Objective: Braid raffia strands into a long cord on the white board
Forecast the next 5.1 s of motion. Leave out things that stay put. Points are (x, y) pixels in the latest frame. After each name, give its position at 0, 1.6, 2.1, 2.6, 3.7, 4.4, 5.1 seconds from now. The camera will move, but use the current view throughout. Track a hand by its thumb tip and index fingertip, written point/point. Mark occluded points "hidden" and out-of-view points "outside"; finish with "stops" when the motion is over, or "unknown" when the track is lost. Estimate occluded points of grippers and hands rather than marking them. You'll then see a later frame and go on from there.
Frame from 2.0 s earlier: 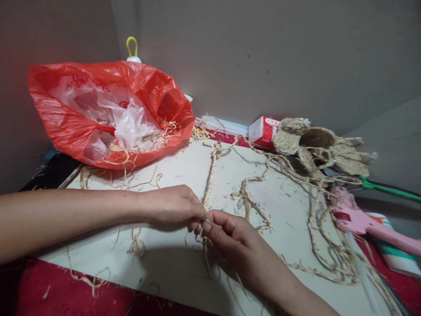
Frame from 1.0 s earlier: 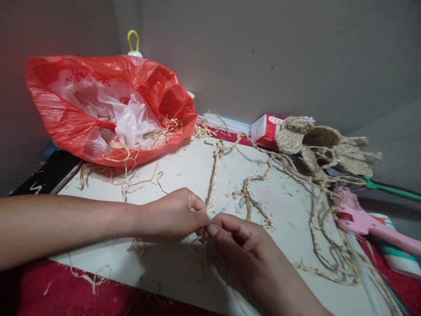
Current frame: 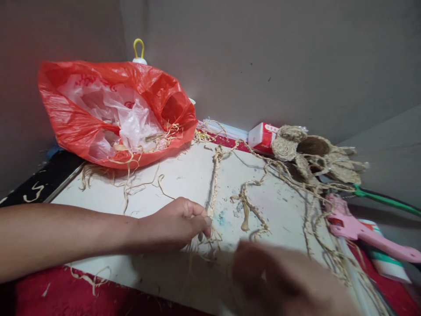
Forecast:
left hand: (214, 224)/(210, 240) (211, 228)/(203, 244) (215, 236)/(205, 246) unknown
right hand: (239, 242)/(222, 247) (208, 218)/(224, 243) (205, 216)/(213, 244) (203, 219)/(212, 246) (203, 221)/(202, 241) (203, 224)/(201, 243) (208, 229)/(216, 255)

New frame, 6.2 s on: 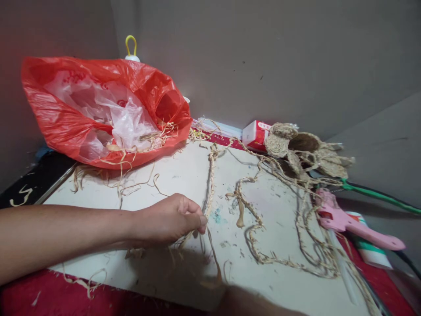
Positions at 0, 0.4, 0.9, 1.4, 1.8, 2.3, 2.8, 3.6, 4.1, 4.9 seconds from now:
left hand: (207, 225)/(203, 237) (216, 222)/(204, 239) (214, 228)/(207, 245) (195, 210)/(185, 224) (153, 132)/(142, 143) (168, 196)/(164, 204) (207, 230)/(200, 235) (211, 222)/(199, 231) (209, 222)/(197, 227) (205, 230)/(205, 239)

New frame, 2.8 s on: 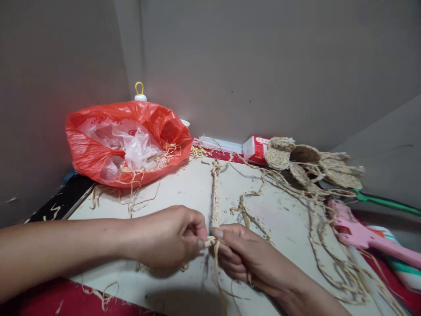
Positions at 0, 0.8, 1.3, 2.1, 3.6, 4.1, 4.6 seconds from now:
braided raffia cord: (215, 209) (215, 207) (215, 205) (214, 205) (209, 211) stops
left hand: (207, 242)/(202, 246) (213, 235)/(202, 243) (211, 234)/(200, 238) (208, 243)/(209, 252) (199, 245)/(202, 258) (199, 236)/(196, 253) (211, 243)/(204, 254)
right hand: (212, 226)/(232, 256) (211, 226)/(229, 255) (213, 225)/(225, 253) (203, 226)/(211, 252) (198, 241)/(202, 261) (199, 240)/(201, 258) (203, 241)/(206, 261)

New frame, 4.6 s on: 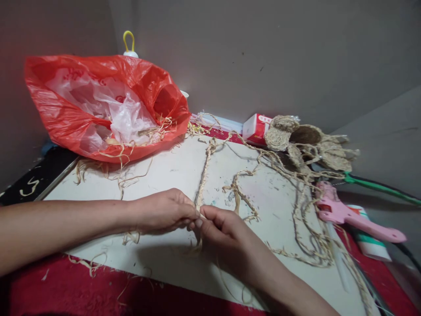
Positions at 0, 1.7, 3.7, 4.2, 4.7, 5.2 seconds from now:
left hand: (200, 218)/(192, 228) (203, 222)/(197, 236) (203, 233)/(209, 231) (190, 214)/(185, 226) (187, 209)/(188, 226) (197, 214)/(187, 216)
right hand: (192, 216)/(194, 234) (173, 292)/(185, 310) (190, 212)/(197, 235) (188, 211)/(194, 232) (189, 213)/(189, 230) (190, 212)/(191, 229)

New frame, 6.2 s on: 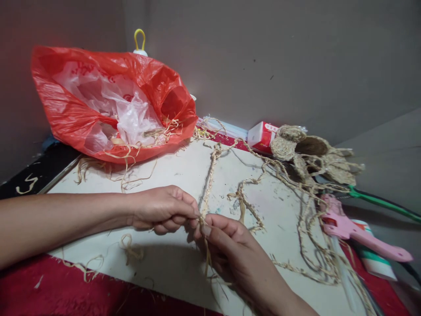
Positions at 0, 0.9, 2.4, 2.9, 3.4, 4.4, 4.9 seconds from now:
left hand: (206, 219)/(195, 227) (205, 222)/(196, 232) (206, 226)/(191, 230) (209, 227)/(195, 239) (212, 227)/(207, 239) (212, 226)/(203, 237) (210, 225)/(199, 241)
right hand: (198, 220)/(197, 239) (196, 224)/(195, 242) (206, 226)/(217, 253) (195, 235)/(189, 254) (199, 250)/(191, 251) unknown

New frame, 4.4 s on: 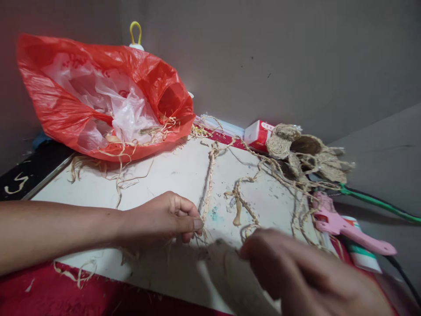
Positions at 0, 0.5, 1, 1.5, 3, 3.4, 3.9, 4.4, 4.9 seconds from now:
braided raffia cord: (207, 190) (206, 188) (203, 192) (208, 191) (217, 198) (222, 208) (219, 213) (217, 209) (215, 206)
left hand: (209, 225)/(200, 236) (206, 224)/(195, 240) (206, 230)/(190, 230) (214, 223)/(195, 228) (174, 100)/(169, 96) (157, 88)/(153, 87) (123, 270)/(101, 291) (127, 230)/(138, 227) (117, 175)/(109, 185)

